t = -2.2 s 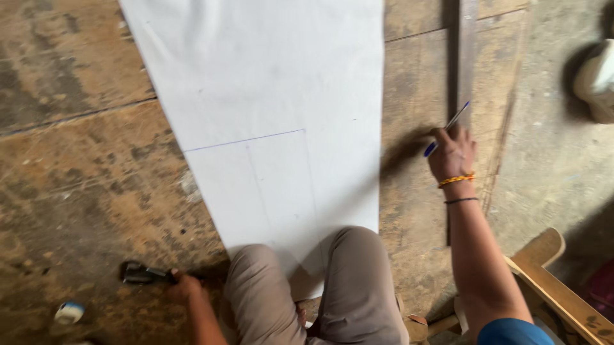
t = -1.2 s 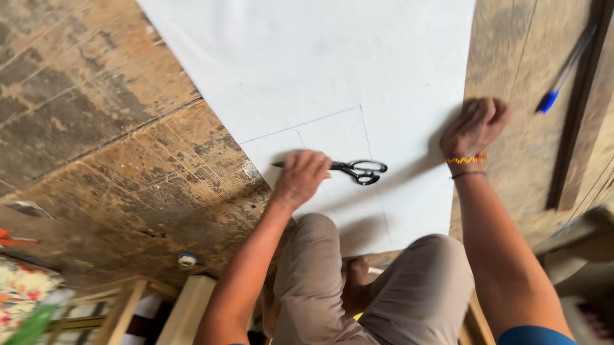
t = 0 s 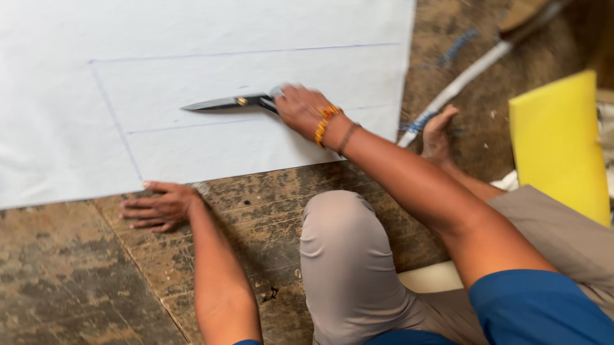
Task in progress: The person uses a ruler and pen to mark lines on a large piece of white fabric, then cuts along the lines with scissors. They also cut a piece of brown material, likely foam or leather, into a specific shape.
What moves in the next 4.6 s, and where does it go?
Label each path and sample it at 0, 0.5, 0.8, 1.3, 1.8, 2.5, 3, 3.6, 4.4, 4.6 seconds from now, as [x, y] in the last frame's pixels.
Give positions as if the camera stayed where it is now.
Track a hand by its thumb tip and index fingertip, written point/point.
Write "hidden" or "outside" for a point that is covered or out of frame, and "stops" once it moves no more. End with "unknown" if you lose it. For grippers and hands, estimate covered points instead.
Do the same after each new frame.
black tailor scissors: [249, 101] [360, 193] [350, 183] [373, 199] [379, 194] [380, 194] [382, 193] [382, 193] [382, 187] [383, 186]
left hand: [144, 184]/[120, 206] [129, 184]/[107, 205] [137, 164]/[114, 185] [344, 133]/[314, 104] [352, 131]/[325, 98] stops
right hand: [289, 111]/[288, 107] [370, 222]/[370, 222] [369, 237]/[367, 236] [384, 216]/[382, 215] [388, 219]/[387, 218] [390, 209]/[389, 208] [388, 220]/[387, 219] [388, 210]/[387, 208] stops

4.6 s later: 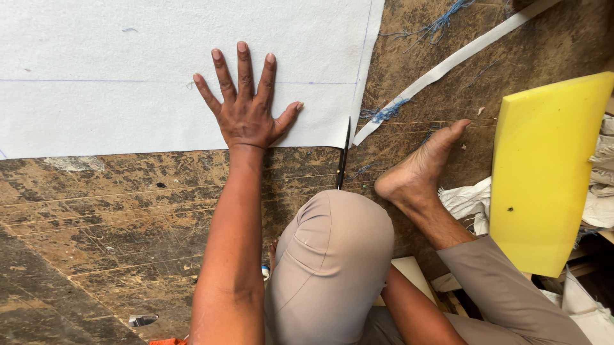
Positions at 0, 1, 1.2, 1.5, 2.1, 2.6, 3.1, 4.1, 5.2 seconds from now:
black tailor scissors: [342, 170] [345, 159] [348, 154] [348, 150] [350, 138] [352, 125] [357, 108] [358, 91] [414, 84]
left hand: [303, 102]/[273, 54] [303, 102]/[274, 54] [304, 102]/[275, 53] [304, 102]/[276, 54] [305, 103]/[276, 55] [303, 104]/[276, 55] [303, 104]/[275, 57] [299, 113]/[274, 63] [303, 118]/[278, 70]
right hand: [340, 195]/[341, 193] [337, 198]/[338, 196] [334, 188]/[337, 184] [337, 188]/[339, 184] [332, 172]/[340, 176] [337, 160]/[341, 163] [341, 147]/[344, 151] [343, 132]/[349, 137] [427, 128]/[433, 121]

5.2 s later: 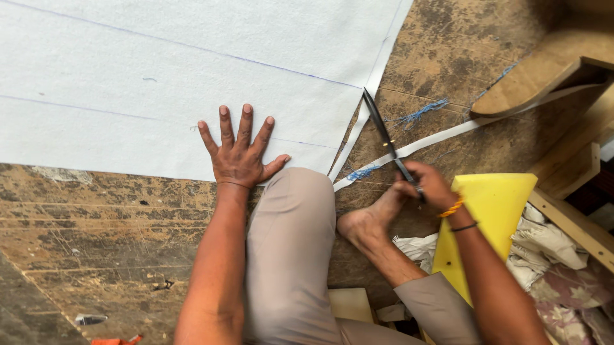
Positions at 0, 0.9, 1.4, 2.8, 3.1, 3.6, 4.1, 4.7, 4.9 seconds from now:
black tailor scissors: [390, 146] [424, 119] [426, 113] [398, 107] [394, 104] [380, 99] [367, 93] [362, 85] [363, 89]
left hand: [289, 157]/[274, 116] [287, 170]/[271, 129] [287, 170]/[273, 128] [295, 165]/[281, 122] [296, 165]/[283, 119] [298, 163]/[285, 119] [302, 161]/[288, 117] [307, 160]/[292, 115] [308, 160]/[293, 115]
right hand: [394, 186]/[400, 180] [450, 158]/[460, 142] [452, 151]/[468, 132] [425, 143]/[447, 124] [422, 144]/[440, 123] [407, 140]/[429, 118] [395, 136]/[409, 115] [385, 128]/[403, 106] [386, 131]/[403, 104]

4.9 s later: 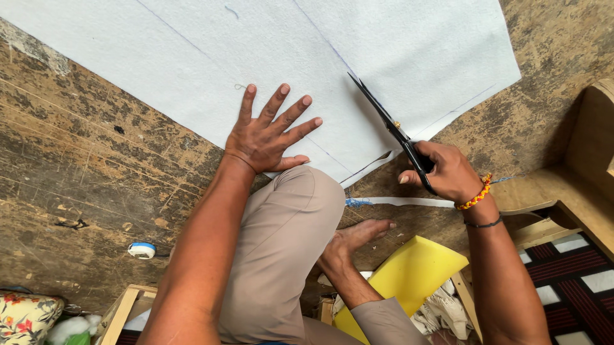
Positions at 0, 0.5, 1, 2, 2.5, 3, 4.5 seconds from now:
black tailor scissors: [395, 131] [396, 131] [395, 124] [392, 118] [389, 113] [383, 104] [359, 66]
left hand: [308, 164]/[321, 118] [307, 165]/[321, 118] [308, 164]/[323, 119] [311, 164]/[326, 119] [312, 164]/[328, 120] [314, 164]/[330, 119] [319, 165]/[335, 120]
right hand: [398, 179]/[418, 162] [399, 174]/[424, 169] [399, 172]/[423, 163] [395, 169]/[426, 161] [391, 162]/[422, 156] [385, 156]/[413, 149] [364, 126]/[390, 117]

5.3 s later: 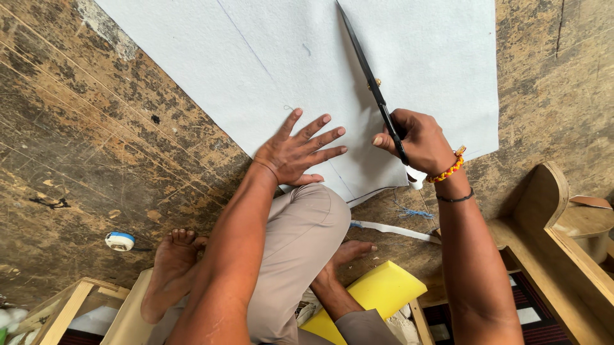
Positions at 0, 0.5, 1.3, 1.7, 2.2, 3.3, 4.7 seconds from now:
black tailor scissors: [375, 90] [369, 70] [359, 49] [361, 46] [356, 23] outside outside
left hand: [321, 184]/[344, 148] [315, 156]/[330, 114] [235, 13]/outside [240, 17]/outside [243, 21]/outside [248, 27]/outside [249, 29]/outside
right hand: [371, 141]/[392, 141] [363, 121]/[385, 125] [357, 107]/[378, 110] [355, 101]/[377, 106] [351, 83]/[376, 91] [335, 36]/[358, 44] [338, 17]/[357, 33]

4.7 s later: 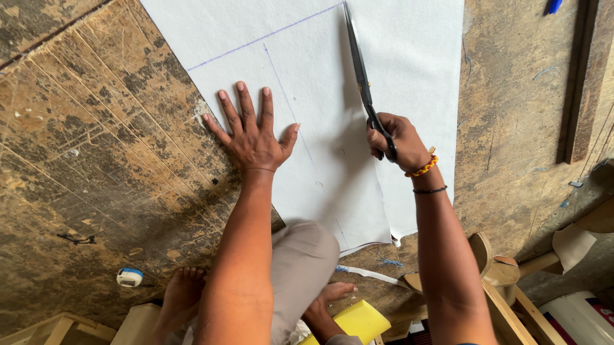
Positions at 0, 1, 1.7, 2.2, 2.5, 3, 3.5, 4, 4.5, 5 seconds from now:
black tailor scissors: [365, 90] [453, 34] [476, 4] [475, 2] [458, 7] [460, 5] [465, 4] [458, 1] [425, 12] [408, 17]
left hand: [295, 121]/[265, 88] [309, 138]/[282, 106] [306, 141]/[283, 111] [306, 140]/[281, 110] [306, 140]/[281, 108] [308, 140]/[283, 108] [308, 136]/[291, 111] [311, 132]/[283, 98] [315, 136]/[286, 106] [315, 138]/[291, 103]
right hand: [366, 134]/[372, 138] [506, 64]/[528, 37] [547, 23]/outside [550, 22]/outside [537, 27]/outside [534, 22]/outside [537, 25]/outside [536, 24]/outside [492, 34]/outside [468, 39]/[484, 7]

